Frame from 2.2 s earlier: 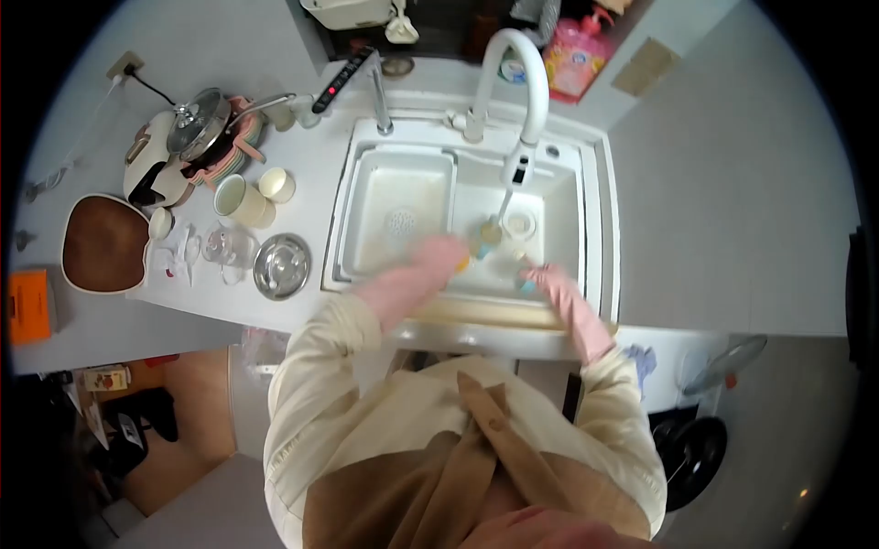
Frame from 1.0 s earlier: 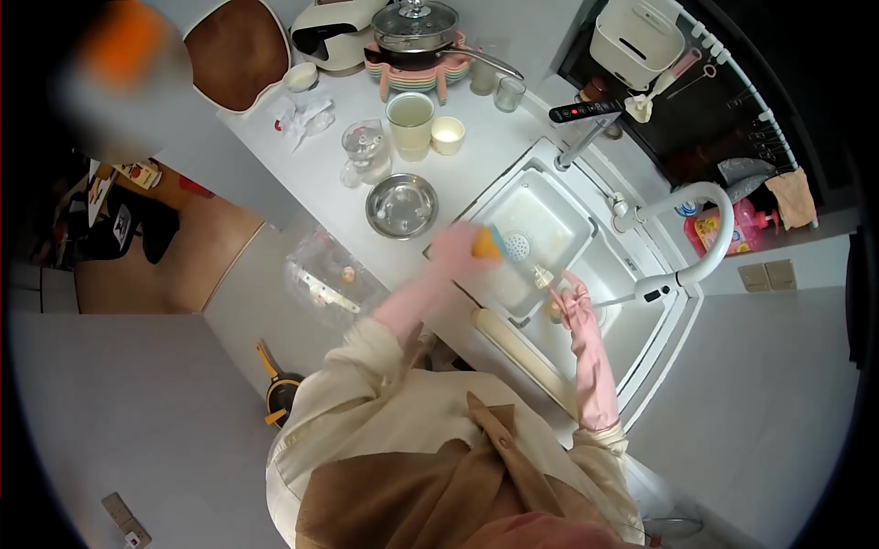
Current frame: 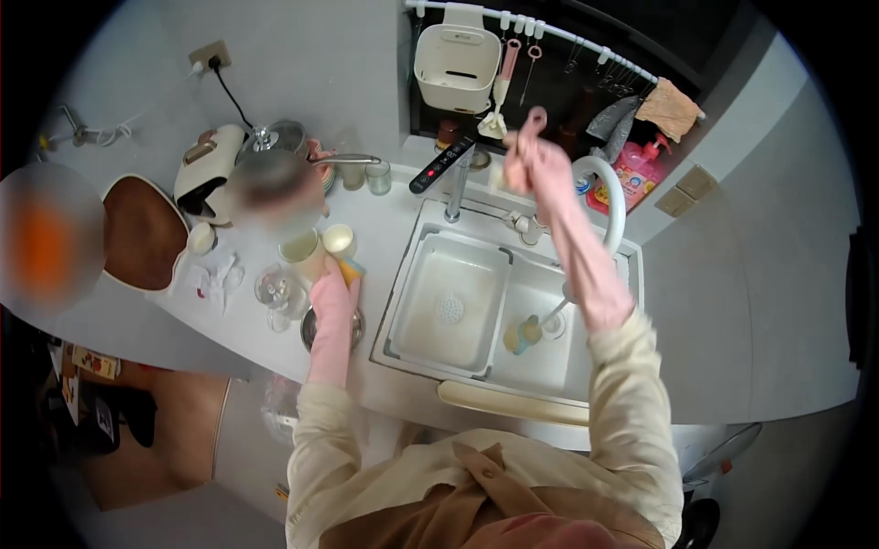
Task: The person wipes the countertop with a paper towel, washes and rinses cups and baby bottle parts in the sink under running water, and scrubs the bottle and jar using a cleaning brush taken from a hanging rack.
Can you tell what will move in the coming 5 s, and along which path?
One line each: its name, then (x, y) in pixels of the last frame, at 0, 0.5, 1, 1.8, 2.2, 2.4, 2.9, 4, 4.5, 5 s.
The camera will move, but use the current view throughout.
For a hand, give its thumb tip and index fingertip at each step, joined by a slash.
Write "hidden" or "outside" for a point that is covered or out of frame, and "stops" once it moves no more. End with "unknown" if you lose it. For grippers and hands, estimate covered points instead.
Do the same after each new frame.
small pink-handled brush: (525, 139) (526, 69) (526, 66) (514, 85) stops
long pink-handled sponge brush: (503, 86) (503, 86) (503, 86) (513, 106) (517, 254) (549, 330) (586, 329) (564, 349) (573, 361) (563, 355)
blue bottle collar with yellow-tipped handles: (519, 342) (519, 342) (519, 342) (519, 342) (519, 342) (519, 342) (519, 343) (533, 315) (536, 303) (544, 308)
left hand: (353, 284)/(332, 267) (339, 333)/(315, 313) (330, 338)/(313, 319) (339, 342)/(322, 321) (492, 326)/(482, 283) (507, 369)/(508, 357) (537, 343)/(521, 347) (532, 310)/(539, 326) (529, 290)/(538, 303) (535, 300)/(537, 311)
right hand: (525, 134)/(505, 144) (520, 67)/(530, 76) (504, 72)/(513, 81) (512, 85)/(520, 92) (532, 243)/(531, 252) (579, 331)/(585, 333) (584, 338)/(585, 334) (568, 349)/(560, 353) (580, 362)/(561, 360) (567, 346)/(555, 351)

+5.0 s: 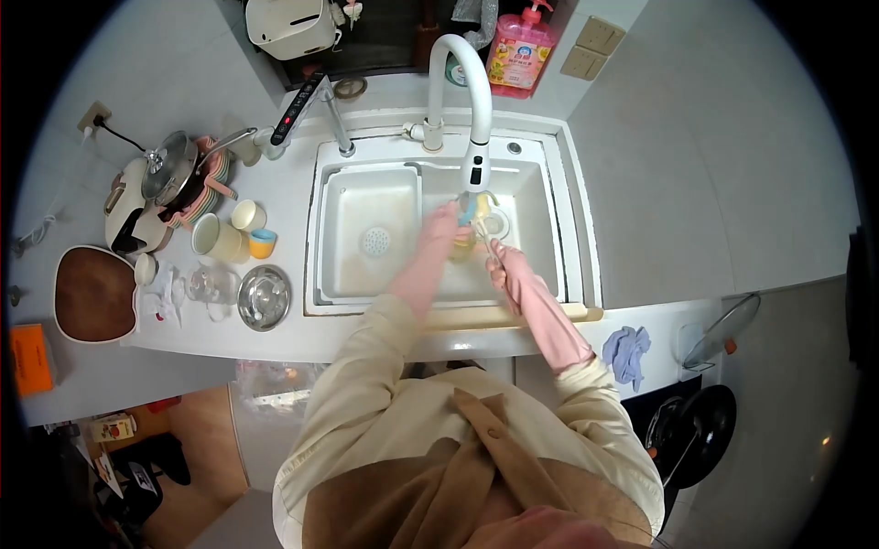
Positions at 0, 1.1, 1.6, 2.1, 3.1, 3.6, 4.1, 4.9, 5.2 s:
long pink-handled sponge brush: (493, 253) (504, 246) (492, 269) (526, 231) (482, 207) (481, 225) (510, 236) (534, 206) (514, 198)
blue bottle collar with yellow-tipped handles: (467, 210) (475, 230) (452, 215) (324, 184) (266, 196) stops
translucent amber baby bottle: (463, 244) (463, 244) (463, 244) (463, 244) (462, 238) (454, 248) (462, 233) (459, 228) (460, 223)
left hand: (450, 204)/(459, 215) (468, 213)/(465, 218) (441, 201)/(451, 204) (331, 199)/(329, 199) (463, 251)/(453, 220) (463, 256)/(450, 237) (478, 234)/(469, 229) (472, 233)/(467, 221) (468, 236)/(465, 215)
right hand: (493, 242)/(481, 251) (501, 242)/(507, 238) (497, 273)/(499, 264) (510, 241)/(519, 245) (479, 224)/(482, 225) (494, 230)/(483, 222) (514, 234)/(505, 228) (547, 213)/(537, 209) (524, 206)/(517, 207)

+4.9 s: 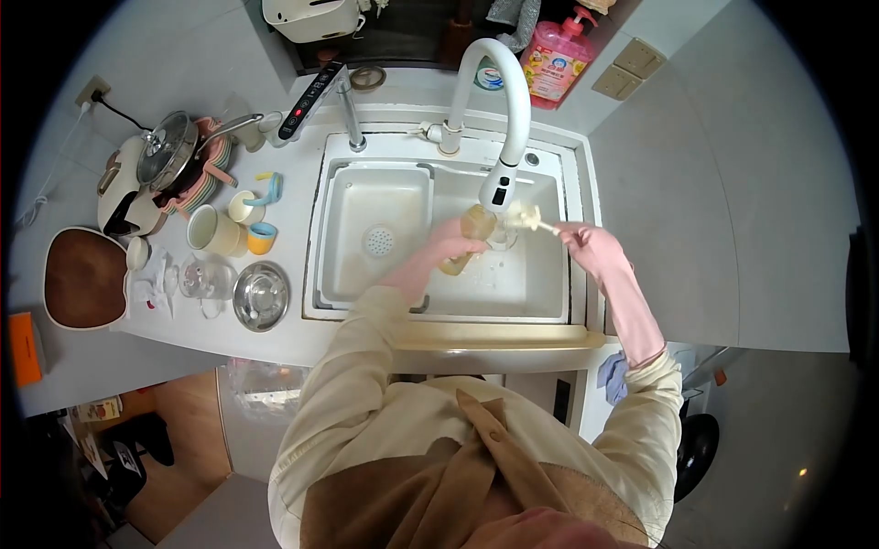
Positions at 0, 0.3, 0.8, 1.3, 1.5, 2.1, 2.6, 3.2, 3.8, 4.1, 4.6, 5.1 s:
long pink-handled sponge brush: (552, 229) (534, 220) (527, 222) (529, 237) (524, 231) (531, 232) (520, 239) (521, 238) (523, 223) (515, 240) (526, 231) (516, 240)
translucent amber baby bottle: (468, 237) (470, 233) (477, 225) (482, 225) (477, 227) (475, 230) (466, 238) (467, 236) (463, 220) (463, 233) (477, 226) (479, 229)
left hand: (484, 248)/(479, 235) (480, 252)/(478, 229) (481, 250)/(483, 224) (490, 247)/(483, 222) (485, 249)/(480, 227) (473, 254)/(477, 231) (460, 258)/(462, 230) (462, 256)/(466, 225) (448, 241)/(442, 221) (443, 250)/(443, 224) (462, 252)/(465, 220) (459, 254)/(467, 221)
right hand: (564, 239)/(554, 232) (543, 230)/(536, 230) (520, 213)/(532, 226) (520, 222)/(525, 244) (520, 222)/(527, 239) (530, 222)/(530, 236) (521, 222)/(520, 241) (518, 224)/(526, 247) (530, 227)/(530, 230) (516, 245)/(524, 248) (530, 232)/(537, 233) (520, 231)/(521, 234)

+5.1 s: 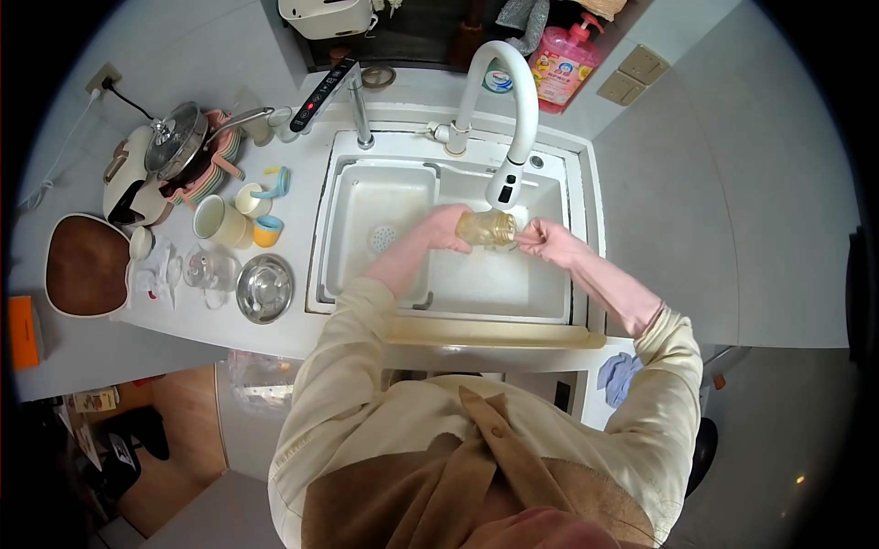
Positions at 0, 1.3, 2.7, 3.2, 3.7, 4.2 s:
translucent amber baby bottle: (483, 228) (478, 236) (471, 234) (462, 234) (458, 221) (468, 216)
left hand: (464, 252)/(472, 220) (463, 259)/(472, 232) (458, 256)/(467, 232) (448, 256)/(456, 227) (447, 240)/(446, 209) (450, 228)/(456, 204)
right hand: (524, 231)/(525, 234) (516, 242)/(515, 236) (509, 232)/(507, 234) (530, 225)/(526, 231) (519, 256)/(515, 268) (538, 247)/(543, 262)

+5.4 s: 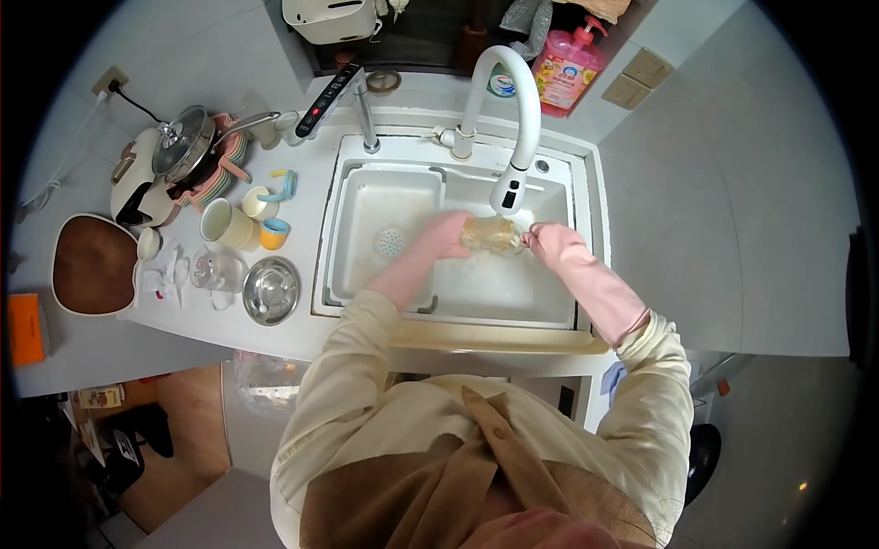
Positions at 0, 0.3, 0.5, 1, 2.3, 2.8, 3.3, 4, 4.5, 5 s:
long pink-handled sponge brush: (526, 240) (513, 241) (517, 240) (532, 244) (530, 264) (537, 274) (562, 300) (533, 321) (457, 233) (378, 31)
translucent amber baby bottle: (486, 233) (473, 232) (468, 225) (467, 221) (473, 250) (479, 264) (458, 240) (387, 259) (208, 351) (176, 305)
left hand: (466, 254)/(473, 225) (453, 254)/(462, 224) (449, 243)/(459, 211) (446, 240)/(457, 208) (471, 265)/(464, 254) (472, 283)/(473, 263) (440, 259)/(434, 241) (392, 290)/(375, 245) (234, 340)/(205, 336) (196, 303)/(180, 295)
right hand: (530, 237)/(535, 242) (520, 235)/(515, 238) (533, 243)/(527, 249) (542, 241)/(543, 250) (535, 281)/(532, 256) (539, 286)/(536, 273) (570, 313)/(569, 297) (551, 317)/(534, 314) (476, 216)/(454, 214) (385, 6)/(380, 31)

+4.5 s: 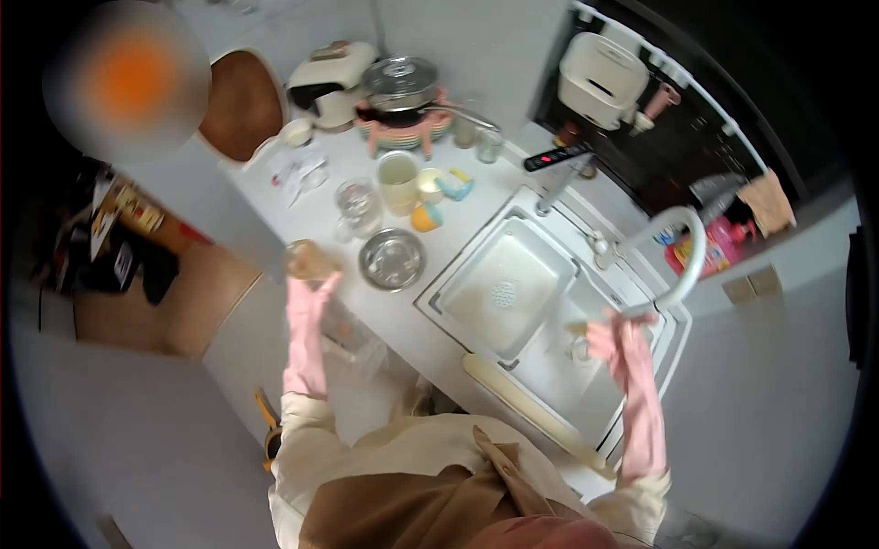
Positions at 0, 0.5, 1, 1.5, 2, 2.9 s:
long pink-handled sponge brush: (613, 329) (633, 143) (631, 124) (626, 111) stops
translucent amber baby bottle: (312, 264) (303, 202) (308, 201) stops
large cream plastic mug: (398, 181) (398, 181) (398, 181) (398, 181) (398, 181) (416, 171)
left hand: (341, 274)/(315, 250) (321, 217)/(310, 198) (323, 217)/(302, 197) (316, 252)/(302, 234) (361, 228)/(355, 225) (334, 303)/(318, 284)
right hand: (629, 326)/(606, 313) (642, 125)/(624, 138) (647, 98)/(630, 112) (622, 145)/(623, 165) (485, 183)/(490, 159) (431, 187)/(438, 191)

